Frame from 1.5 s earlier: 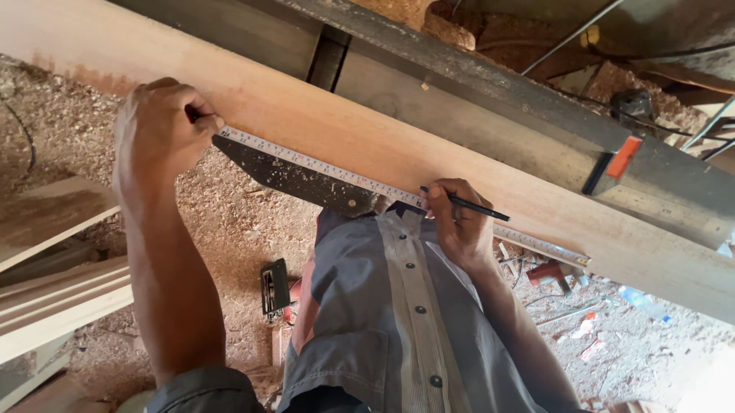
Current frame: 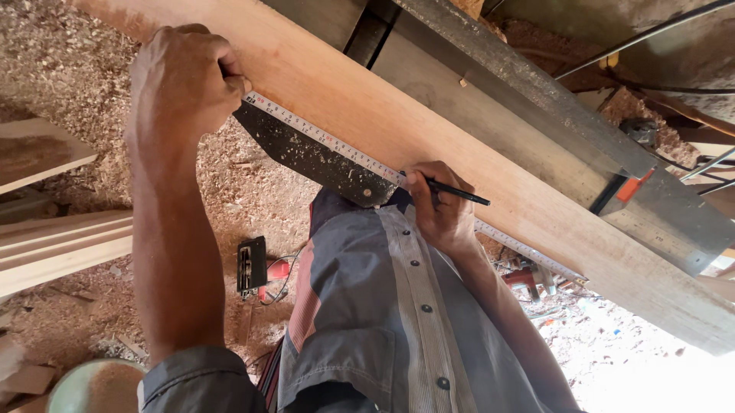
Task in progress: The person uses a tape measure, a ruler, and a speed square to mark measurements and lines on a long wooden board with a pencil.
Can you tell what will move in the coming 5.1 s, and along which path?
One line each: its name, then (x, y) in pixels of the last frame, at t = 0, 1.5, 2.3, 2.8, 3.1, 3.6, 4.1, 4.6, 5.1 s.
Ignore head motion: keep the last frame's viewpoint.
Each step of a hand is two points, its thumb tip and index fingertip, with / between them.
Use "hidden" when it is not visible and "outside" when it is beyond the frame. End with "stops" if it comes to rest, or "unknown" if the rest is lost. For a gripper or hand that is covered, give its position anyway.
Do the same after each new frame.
tape measure with red-black case and white blade: (367, 163) (368, 162) (375, 226) (384, 297) (376, 301) (305, 184) (298, 91) (309, 99) (306, 98)
black pencil: (450, 189) (448, 193) (580, 259) (479, 352) (429, 350) (495, 288) (498, 220) (501, 215) (500, 209)
left hand: (239, 79)/(234, 79) (242, 77)/(238, 76) (268, 169)/(266, 164) (286, 227)/(278, 220) (245, 222)/(241, 212) (125, 108)/(121, 95) outside (139, 2)/outside outside
right hand: (414, 173)/(414, 171) (416, 176)/(416, 172) (556, 239)/(541, 231) (478, 334)/(473, 318) (415, 337)/(427, 330) (470, 263)/(474, 260) (478, 196)/(485, 194) (472, 188)/(485, 187) (473, 181)/(483, 182)

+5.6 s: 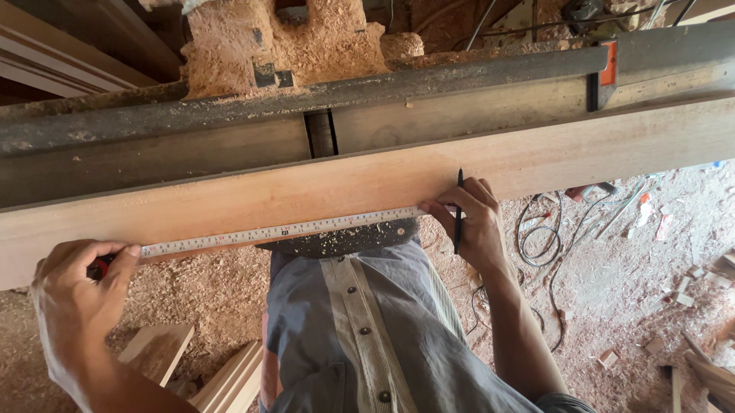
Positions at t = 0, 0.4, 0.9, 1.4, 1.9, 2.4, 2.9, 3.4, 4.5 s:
tape measure with red-black case and white blade: (273, 232) (272, 231) (265, 235) (218, 240) (216, 232) (255, 226) (246, 228) (252, 224) (252, 223)
black pencil: (458, 211) (458, 212) (454, 208) (440, 210) (444, 209) (394, 234) (281, 212) (278, 218) (277, 218)
left hand: (127, 253)/(114, 263) (131, 255)/(116, 260) (125, 257)/(106, 259) (40, 267)/(19, 266) (27, 250)/(8, 247) (26, 245)/(8, 248) (29, 248)/(12, 251) stops
right hand: (423, 206)/(434, 201) (422, 206)/(435, 202) (421, 202)/(431, 197) (410, 204)/(422, 200) (412, 204)/(431, 206) (367, 201)/(364, 180) (248, 218)/(251, 218) (246, 225)/(245, 221) (246, 225)/(243, 220)

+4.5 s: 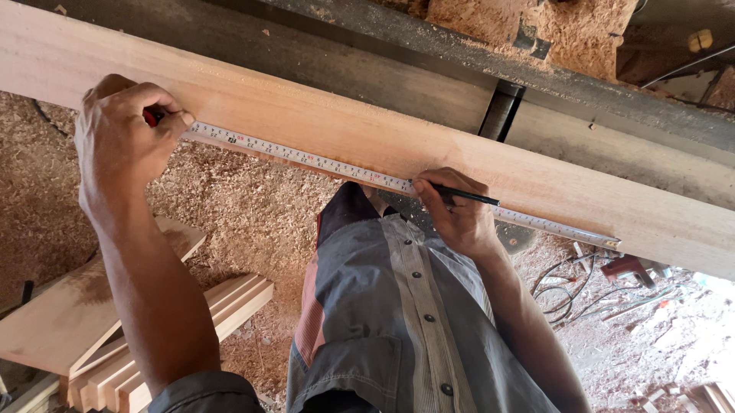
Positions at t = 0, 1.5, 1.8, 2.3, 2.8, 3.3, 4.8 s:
black pencil: (457, 193) (486, 176) (483, 178) (484, 199) (451, 225) (455, 229) (488, 240)
left hand: (190, 121)/(171, 118) (188, 119)/(173, 110) (190, 117)/(173, 109) (189, 116)/(173, 111) (191, 119)/(178, 113) (193, 120)/(178, 111) (175, 117)/(159, 111)
right hand: (421, 185)/(419, 180) (453, 171)/(446, 167) (451, 172)/(445, 167) (460, 185)/(460, 174) (433, 207)/(432, 195) (437, 207)/(436, 199) (472, 213)/(474, 208)

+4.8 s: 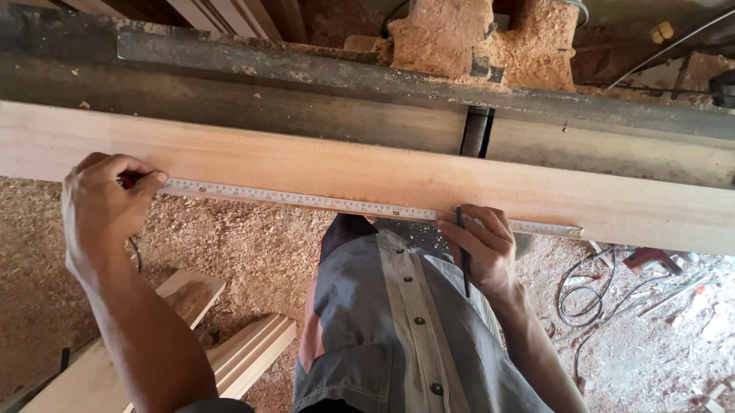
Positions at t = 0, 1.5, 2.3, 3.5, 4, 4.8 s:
tape measure with red-black case and white blade: (356, 206) (362, 204) (335, 203) (340, 202) stops
black pencil: (463, 252) (469, 248) (382, 202) (387, 199) (385, 202) (395, 193)
right hand: (445, 229)/(444, 224) (448, 224)/(449, 220) (353, 204)/(354, 198) (354, 200)/(354, 196) (353, 200)/(353, 194) (364, 195)/(361, 192)

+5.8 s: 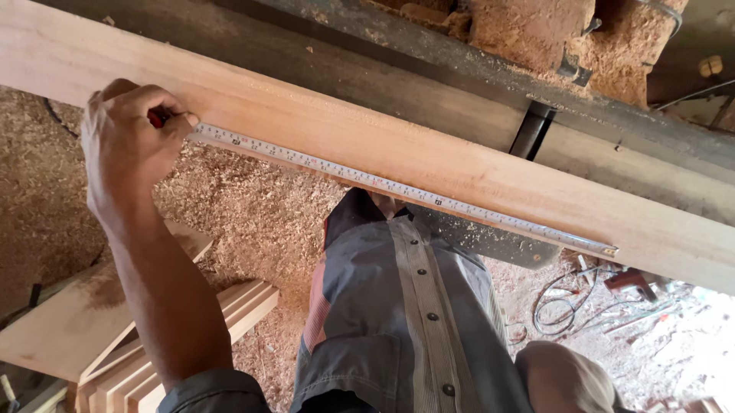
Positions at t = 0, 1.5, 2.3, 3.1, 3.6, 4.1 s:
tape measure with red-black case and white blade: (385, 185) (370, 180) (376, 181) (380, 200) (392, 223) (540, 263)
black pencil: hidden (420, 225) (423, 225) (486, 247) (606, 310) outside
left hand: (196, 120)/(178, 120) (193, 125)/(176, 121) (194, 123)/(178, 117) (225, 175)/(215, 169) (296, 195)/(283, 194) (357, 205)/(340, 208)
right hand: (596, 326)/(599, 289) (403, 203)/(404, 197) (405, 201)/(407, 198) (474, 237)/(480, 217) (579, 293)/(596, 294) outside

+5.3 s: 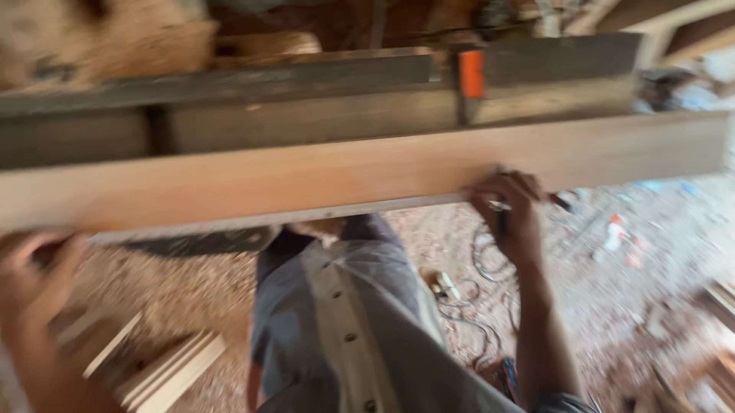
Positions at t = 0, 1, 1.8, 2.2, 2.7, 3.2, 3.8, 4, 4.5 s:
tape measure with red-black case and white blade: (270, 219) (279, 208) (275, 221) (133, 248) outside outside outside stops
black pencil: (502, 206) (508, 202) (502, 199) (342, 226) (25, 265) outside outside outside outside
left hand: (82, 239)/(72, 244) (93, 219)/(78, 225) (94, 257)/(87, 253) outside outside outside outside outside outside
right hand: (467, 194)/(476, 191) (472, 190)/(487, 191) (472, 186)/(484, 192) (319, 213)/(325, 211) (7, 251)/(6, 246) outside outside outside outside

